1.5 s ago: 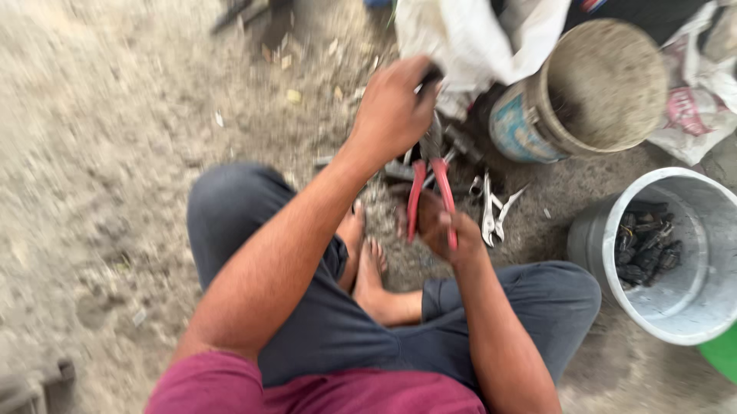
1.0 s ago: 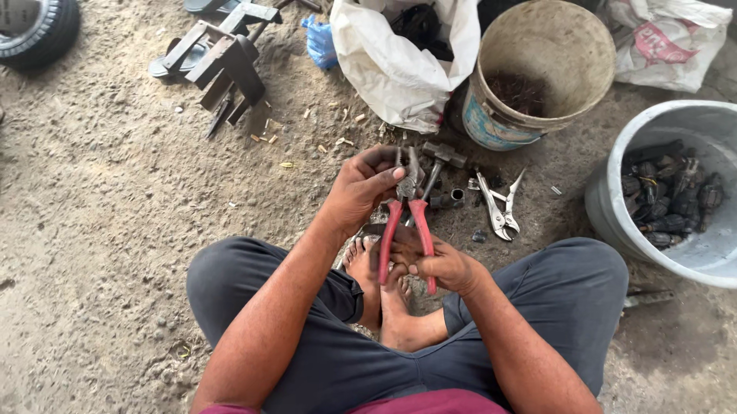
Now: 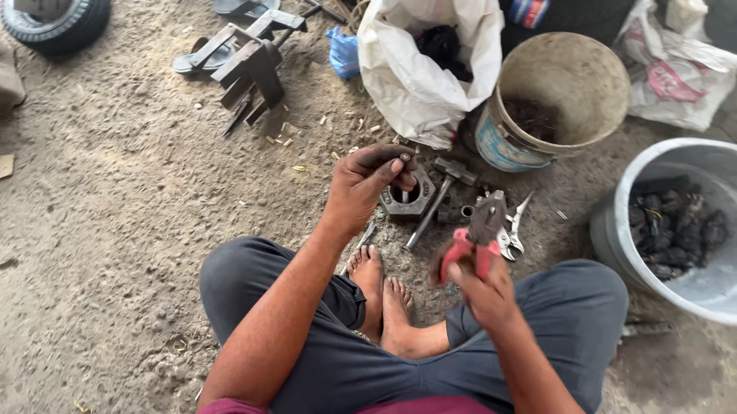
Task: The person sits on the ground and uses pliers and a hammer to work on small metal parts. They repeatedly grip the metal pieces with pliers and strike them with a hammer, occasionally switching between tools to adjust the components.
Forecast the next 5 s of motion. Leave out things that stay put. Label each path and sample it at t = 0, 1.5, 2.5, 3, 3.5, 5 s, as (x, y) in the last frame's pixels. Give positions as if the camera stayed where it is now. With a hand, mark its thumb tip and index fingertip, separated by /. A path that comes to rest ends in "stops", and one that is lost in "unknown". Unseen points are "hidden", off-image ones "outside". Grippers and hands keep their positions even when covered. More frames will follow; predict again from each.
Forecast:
red-handled pliers: (477, 238) (436, 244) (438, 245) (468, 229) (450, 242) (433, 259)
small metal part: (404, 159) (423, 187) (429, 194) (433, 198) (437, 202) (429, 203)
left hand: (397, 162)/(407, 154) (419, 185)/(433, 180) (431, 202)/(434, 181) (449, 226)/(427, 215) (433, 205)/(436, 204) (423, 196)/(435, 205)
right hand: (450, 271)/(439, 263) (438, 272)/(426, 267) (435, 274)/(429, 263) (444, 253)/(444, 257) (441, 265)/(433, 248) (424, 289)/(415, 288)

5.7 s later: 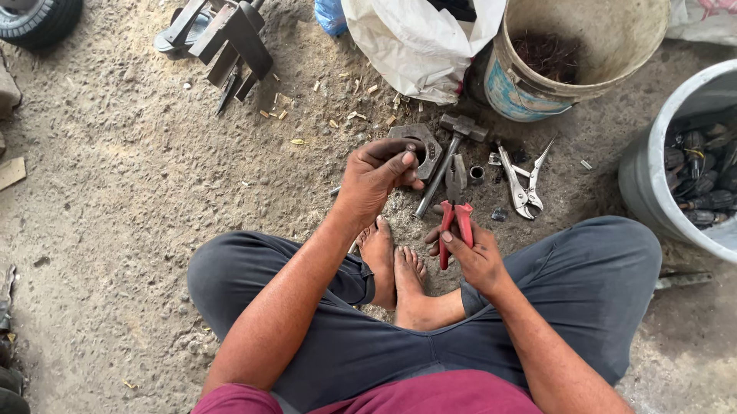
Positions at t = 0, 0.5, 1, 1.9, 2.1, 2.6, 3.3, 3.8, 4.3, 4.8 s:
red-handled pliers: (456, 207) (447, 214) (439, 220) (435, 229) (442, 226) (432, 226) (434, 222) (432, 222) (428, 223) (435, 213)
small metal part: (411, 149) (417, 155) (423, 168) (423, 181) (424, 183) (419, 182) (416, 167) (414, 156) (407, 156) (428, 184)
left hand: (408, 154)/(417, 146) (412, 160)/(423, 152) (417, 173)/(427, 163) (444, 206)/(419, 182) (445, 207)/(421, 188) (425, 167)/(411, 185) (420, 167)/(417, 162) (407, 160)/(415, 150) (404, 161)/(409, 153) (427, 193)/(423, 181)
right hand: (447, 234)/(438, 211) (439, 242)/(433, 218) (438, 249)/(426, 226) (422, 257)/(422, 253) (432, 246)/(437, 240) (426, 259)/(418, 257) (435, 248)/(418, 252) (432, 256)/(413, 242) (432, 260)/(413, 227) (433, 250)/(423, 218)

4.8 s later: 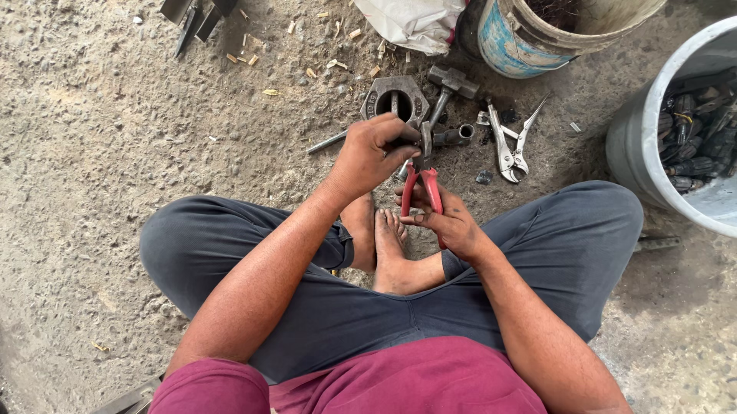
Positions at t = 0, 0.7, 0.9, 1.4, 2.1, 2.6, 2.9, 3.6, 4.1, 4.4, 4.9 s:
red-handled pliers: (423, 175) (426, 155) (403, 150) (383, 166) (379, 140) (381, 137) (385, 131) (382, 133) (377, 131) (384, 132) (378, 136)
small metal part: (419, 143) (418, 109) (392, 118) (392, 131) (404, 111) (411, 125) (415, 121) (413, 119) (411, 117) (410, 116) (401, 112)
hammer with steel pipe handle: (455, 136) (455, 136) (455, 136) (455, 136) (460, 129) (438, 136) (441, 125) (431, 113) (424, 107) (438, 103) (421, 79)
left hand: (417, 153)/(413, 139) (421, 166)/(417, 164) (420, 166)/(412, 160) (390, 167)/(373, 166) (389, 146)/(370, 138) (389, 145)/(373, 133) (390, 140)/(372, 127) (391, 135)/(371, 119) (389, 132)/(367, 117) (392, 136)/(369, 125) (386, 138)/(369, 136)
right hand: (419, 214)/(409, 179) (415, 193)/(439, 161) (404, 198)/(426, 154) (379, 217)/(379, 183) (460, 148)/(475, 142) (436, 147)/(444, 140) (438, 133)/(437, 124) (447, 117)/(450, 108) (441, 116)/(445, 104) (426, 109)/(433, 104) (412, 111)/(424, 97)

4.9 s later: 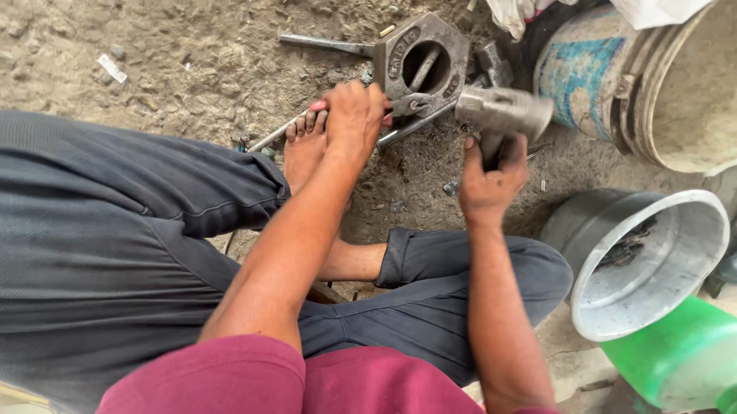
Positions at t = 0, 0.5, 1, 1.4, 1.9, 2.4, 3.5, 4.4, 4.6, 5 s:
red-handled pliers: (378, 108) (379, 118) (383, 119) (384, 121) (391, 138) (471, 272) (495, 326) (392, 226) (433, 249) (433, 249)
small metal part: (421, 103) (424, 105) (426, 109) (425, 111) (424, 100) (506, 214) (546, 251) (549, 260) (541, 261) (493, 241)
hammer with steel pipe handle: (501, 117) (485, 125) (494, 121) (485, 125) (442, 160) hidden (476, 209) stops
left hand: (385, 117)/(367, 101) (375, 117)/(366, 108) (390, 126)/(371, 110) (381, 128)/(368, 112) (388, 162)/(385, 153) (438, 291)/(466, 275) (471, 343)/(466, 328) (381, 241)/(368, 220) (441, 221)/(442, 207) (484, 238)/(496, 226)
right hand: (465, 143)/(484, 135) (457, 147)/(459, 149) (456, 135)/(462, 129) (454, 142)/(462, 138) (428, 172)/(438, 179) (503, 239)/(494, 210) (552, 260)/(552, 247) (553, 272)/(556, 257) (545, 271)/(549, 257) (503, 252)/(504, 236)

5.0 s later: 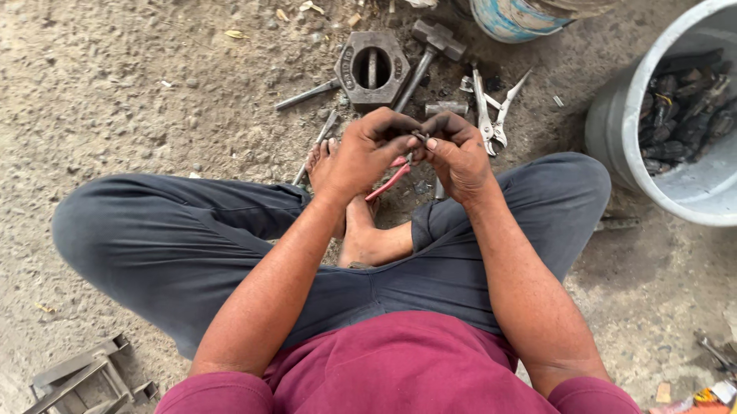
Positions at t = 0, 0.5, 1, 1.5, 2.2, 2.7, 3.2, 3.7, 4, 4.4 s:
red-handled pliers: (397, 170) (397, 170) (397, 170) (397, 170) (377, 173) (366, 175) (348, 166) (343, 169) (345, 172) (332, 182)
small metal part: (420, 137) (412, 133) (398, 125) (394, 117) (347, 104) (299, 92) (310, 109) (305, 109) (305, 113) (305, 115)
left hand: (413, 138)/(416, 125) (412, 142)/(412, 128) (397, 132)/(395, 122) (390, 126)/(392, 115) (273, 85)/(277, 79) (300, 100)/(299, 79) (308, 115)/(310, 98) (304, 116)/(307, 101) (304, 122)/(303, 113) (302, 123)/(304, 111)
right hand: (431, 140)/(426, 128) (423, 134)/(416, 126) (418, 131)/(417, 127) (412, 138)/(413, 142) (385, 150)/(379, 160) (363, 187)/(356, 182) (360, 188)/(354, 178) (355, 189)/(354, 180) (359, 190)/(365, 184) (346, 202)/(348, 212)

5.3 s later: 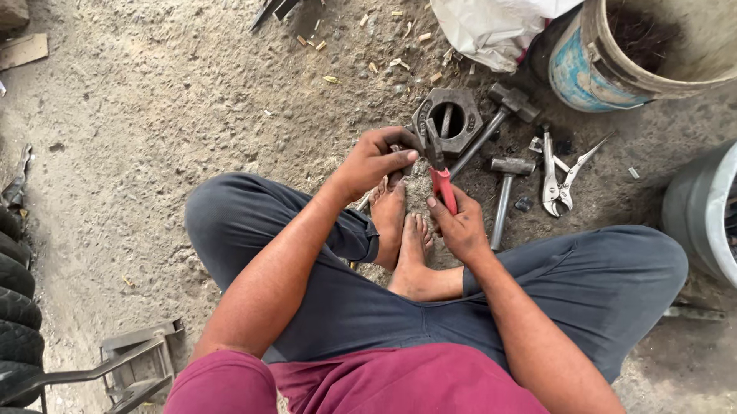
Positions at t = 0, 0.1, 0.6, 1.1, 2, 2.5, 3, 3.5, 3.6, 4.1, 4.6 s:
red-handled pliers: (439, 171) (443, 171) (442, 169) (434, 173) (441, 168) (441, 188) (428, 189) (432, 184) (432, 184) (456, 141) (470, 132)
small metal part: (418, 153) (412, 154) (411, 144) (409, 135) (418, 140) (422, 149) (420, 139) hidden hidden hidden hidden
left hand: (415, 156)/(418, 155) (408, 152)/(416, 148) (404, 153)/(407, 149) (403, 141)/(414, 128) (409, 138)/(414, 131) (413, 149)/(415, 135) (416, 149)/(421, 124) (416, 169)/(437, 136) (417, 170)/(441, 134) (397, 114)/(386, 75) (399, 106)/(388, 68)
right hand: (431, 201)/(430, 195) (435, 199)/(435, 197) (435, 198)/(433, 194) (431, 219)/(421, 183) (442, 203)/(429, 185) (427, 224)/(418, 213) (428, 229)/(408, 197) (428, 225)/(407, 196) (427, 224)/(409, 204) (447, 181)/(462, 149) (458, 158)/(490, 128)

